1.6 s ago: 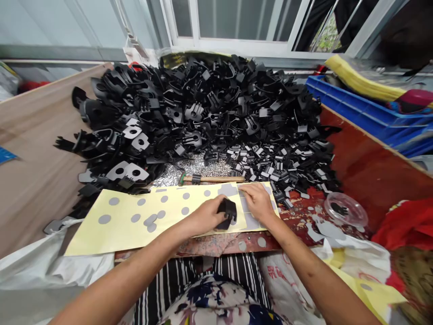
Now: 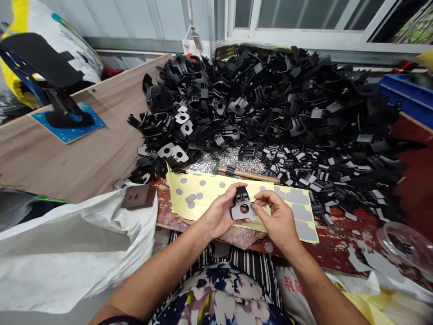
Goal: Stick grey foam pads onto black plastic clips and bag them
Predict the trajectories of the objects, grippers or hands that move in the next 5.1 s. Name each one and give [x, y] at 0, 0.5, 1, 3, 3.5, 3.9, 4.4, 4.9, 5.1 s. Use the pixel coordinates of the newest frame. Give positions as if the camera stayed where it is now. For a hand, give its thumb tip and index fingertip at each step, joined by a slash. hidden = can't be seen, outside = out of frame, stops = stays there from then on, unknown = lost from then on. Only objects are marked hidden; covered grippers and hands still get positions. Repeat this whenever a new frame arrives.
grey foam pad: [243, 211] [242, 213] [239, 222] hidden hidden hidden hidden hidden hidden
yellow backing sheet with grey dots: [213, 199] [213, 199] [213, 199] outside [377, 317] [368, 305] [384, 316] stops
yellow sheet of grey foam pads: [296, 212] [296, 212] [296, 212] [296, 212] [296, 212] [296, 212] [236, 214] [234, 204] [230, 207]
wooden-handled hammer: [245, 174] [245, 174] [245, 174] [245, 174] [245, 174] [245, 174] [236, 173] [258, 157] [361, 191]
white plastic bag with red print: [365, 300] [365, 300] [365, 300] outside outside outside [367, 296] stops
left hand: [237, 188]/[245, 186] [247, 202]/[245, 188] [247, 216]/[240, 196] [319, 321]/[341, 324] [307, 316]/[310, 316] outside [248, 219]/[249, 214] [239, 211]/[240, 207] [239, 210]/[242, 207]
right hand: [254, 204]/[255, 199] [253, 206]/[253, 202] [248, 209]/[254, 194] outside unknown

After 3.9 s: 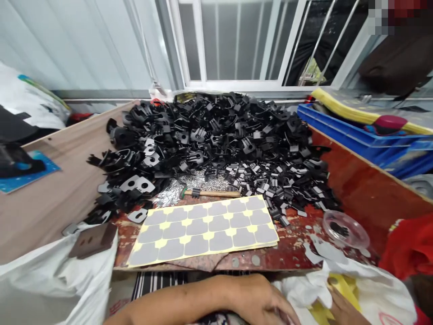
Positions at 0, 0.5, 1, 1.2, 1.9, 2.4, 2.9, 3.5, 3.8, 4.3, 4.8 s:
black plastic clip: hidden hidden hidden hidden [221, 171] [200, 210] [202, 212] [196, 219] [196, 219] [196, 220] [195, 225]
grey foam pad: hidden hidden hidden hidden hidden [193, 234] [193, 250] [196, 231] [196, 230] [194, 234] [197, 237]
yellow backing sheet with grey dots: [336, 298] [345, 303] stops
yellow sheet of grey foam pads: [204, 230] [193, 232] [198, 223] [195, 227] [200, 227] [209, 222] stops
wooden-handled hammer: [211, 193] [203, 193] [218, 175] [296, 189] [306, 209] stops
white plastic bag with red print: [345, 296] [266, 265] stops
left hand: outside [210, 234]/[214, 230] [205, 229]/[208, 225] [205, 228]/[209, 225] [210, 232]/[217, 217] [194, 215]/[200, 196] [205, 212]/[205, 201] [189, 208]/[201, 207] [190, 209]/[201, 207] [202, 222]/[197, 212] [202, 228]/[195, 216]
right hand: [321, 308]/[306, 286] [219, 199]/[217, 198] [235, 195]/[232, 186] [294, 209]/[297, 192] [225, 177]/[221, 168] [207, 213]/[204, 205] [206, 261]/[200, 260] [212, 225]/[213, 221] [211, 223]/[213, 221] [207, 227]/[203, 215] [207, 228]/[207, 214]

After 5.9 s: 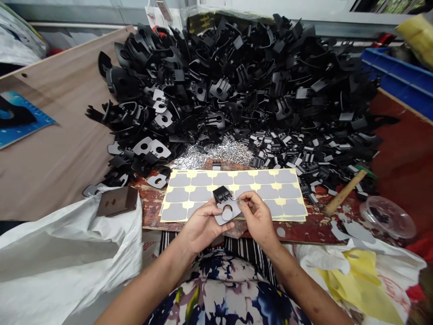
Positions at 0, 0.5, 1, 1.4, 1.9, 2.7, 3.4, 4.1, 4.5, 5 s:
black plastic clip: [225, 202] [191, 193] [158, 153] hidden hidden hidden hidden hidden hidden hidden
black plastic clip: hidden hidden hidden [200, 142] [210, 177] [218, 187] [217, 189] [154, 102] hidden hidden
black plastic clip: hidden hidden hidden hidden hidden hidden hidden hidden [240, 132] [209, 174]
grey foam pad: [228, 211] [196, 199] [159, 156] hidden hidden hidden hidden hidden hidden hidden
grey foam pad: hidden hidden [224, 193] [224, 193] [224, 193] [223, 196] [219, 197] [154, 103] hidden hidden
left hand: [224, 211]/[227, 194] [199, 193]/[197, 187] [155, 152]/[156, 141] [186, 167]/[182, 153] [214, 180]/[211, 164] [211, 176]/[218, 174] [220, 186]/[219, 175] [158, 126]/[143, 98] [209, 175]/[209, 169] [211, 175]/[207, 165]
right hand: [242, 200]/[240, 201] [239, 207]/[234, 210] [230, 183]/[222, 176] [205, 142]/[195, 139] [242, 191]/[233, 189] [236, 190]/[239, 184] [232, 191]/[233, 189] [247, 149]/[242, 151] [238, 131]/[239, 135] [239, 185]/[231, 181]

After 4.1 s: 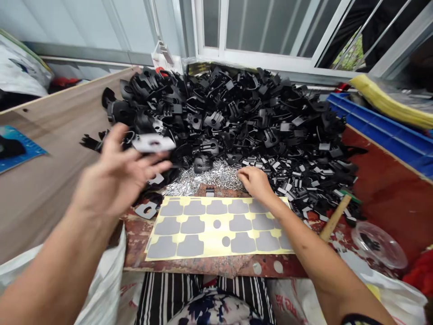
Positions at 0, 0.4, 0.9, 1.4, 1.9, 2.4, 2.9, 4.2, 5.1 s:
black plastic clip: hidden [232, 159] [202, 203] [197, 203] [209, 215] [208, 216] [207, 222] hidden hidden
black plastic clip: hidden hidden hidden hidden hidden hidden hidden [208, 210] [205, 220]
grey foam pad: [217, 207] [217, 207] [217, 207] [221, 225] [211, 223] [210, 224] [210, 236] hidden hidden
grey foam pad: [191, 246] [191, 246] [191, 246] [191, 246] hidden hidden hidden hidden [209, 228]
left hand: [155, 165]/[143, 137] [202, 206]/[202, 198] [204, 205]/[200, 193] [201, 203]/[195, 193] [201, 203]/[210, 198] [204, 209]/[208, 200] [215, 229]/[208, 212] [213, 213]/[211, 199] [199, 206]/[208, 205]
right hand: [239, 176]/[235, 177] [230, 158]/[231, 161] [233, 214]/[224, 210] [234, 221]/[235, 214] [223, 215]/[226, 212] [223, 215]/[224, 215] [215, 227]/[222, 199] [205, 264]/[194, 265] [218, 222]/[224, 218]

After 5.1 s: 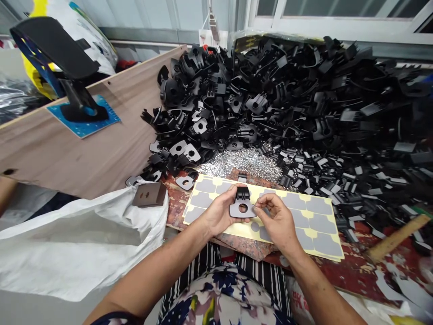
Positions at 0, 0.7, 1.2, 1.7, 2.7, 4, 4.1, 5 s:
black plastic clip: hidden hidden hidden hidden hidden [287, 171] [290, 170] [226, 189]
grey foam pad: [242, 210] [242, 219] hidden hidden hidden hidden hidden hidden
grey foam pad: hidden hidden [226, 202] hidden hidden hidden hidden [234, 210]
left hand: [238, 187]/[245, 188] [251, 211]/[245, 196] [166, 113]/[160, 104] [225, 198]/[231, 189] [223, 196]/[229, 192] [239, 207]/[242, 193] [239, 208]/[242, 194] [228, 192]/[223, 176]
right hand: [254, 207]/[260, 204] [252, 212]/[257, 195] [240, 138]/[241, 124] [243, 139]/[246, 133] [233, 107]/[242, 103] [297, 145]/[292, 148] [292, 168]/[292, 166] [250, 223]/[241, 220]

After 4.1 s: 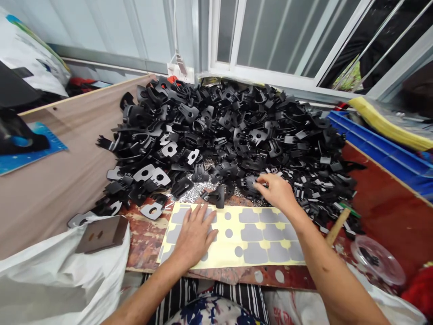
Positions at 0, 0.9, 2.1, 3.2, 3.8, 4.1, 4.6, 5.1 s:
black plastic clip: [253, 185] [196, 212] [208, 233] [208, 250] hidden hidden hidden hidden
black plastic clip: hidden hidden hidden hidden [199, 212] [192, 212] [191, 213] [206, 227]
grey foam pad: hidden [207, 232] [211, 242] [209, 264] hidden hidden hidden hidden
grey foam pad: hidden hidden hidden hidden hidden [210, 216] [213, 232] [208, 235]
left hand: [212, 229]/[214, 214] [198, 215]/[193, 199] [202, 217]/[211, 215] [207, 273]/[212, 236] [193, 209]/[190, 195] [196, 212]/[191, 199] [195, 211]/[190, 199] [199, 214]/[206, 209]
right hand: [255, 183]/[255, 181] [222, 244]/[213, 243] [221, 233]/[225, 231] [219, 245]/[222, 229] [212, 219]/[209, 221] [222, 221]/[215, 216] [224, 231]/[226, 224] [220, 226]/[225, 222]

